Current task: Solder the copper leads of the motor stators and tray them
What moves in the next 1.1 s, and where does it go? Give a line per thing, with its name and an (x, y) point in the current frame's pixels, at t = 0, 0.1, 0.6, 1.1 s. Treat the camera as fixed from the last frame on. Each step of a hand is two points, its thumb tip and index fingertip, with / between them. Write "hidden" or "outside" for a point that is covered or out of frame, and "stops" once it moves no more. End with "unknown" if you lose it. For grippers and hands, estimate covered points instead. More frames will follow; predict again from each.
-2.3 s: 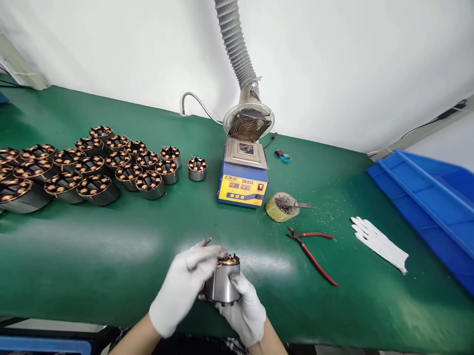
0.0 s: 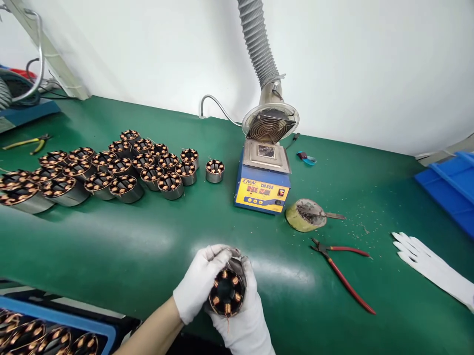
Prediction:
left hand: (230, 246)/(232, 250) (210, 236)/(216, 236) (212, 233)/(214, 238) (227, 266)/(228, 268)
right hand: (208, 301)/(235, 256) (207, 303)/(236, 259) (206, 303)/(235, 260) (207, 303)/(246, 253)

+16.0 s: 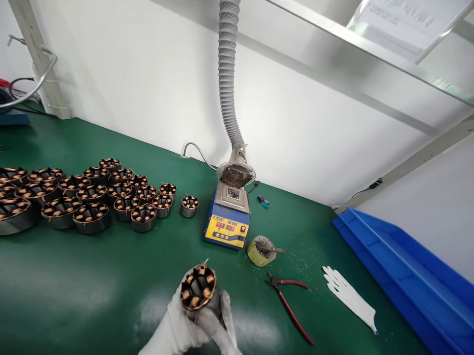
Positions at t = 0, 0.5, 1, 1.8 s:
steel motor stator with copper windings: (200, 293) outside outside outside
red-handled cutting pliers: (285, 294) (279, 299) outside outside
left hand: (208, 297)/(214, 274) outside/(200, 312) (209, 321)/outside outside

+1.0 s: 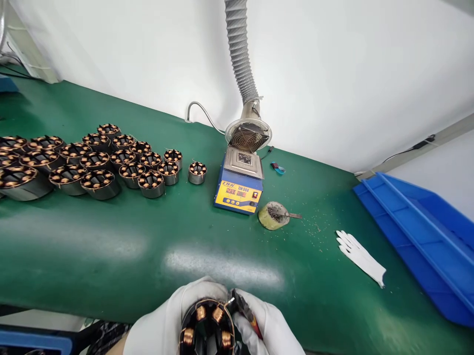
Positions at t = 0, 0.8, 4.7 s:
steel motor stator with copper windings: (207, 330) (204, 329) (182, 260)
left hand: (221, 279)/(234, 329) outside/(226, 321) (174, 287)/(185, 254)
right hand: (234, 311)/(223, 293) (232, 315)/(226, 315) unknown

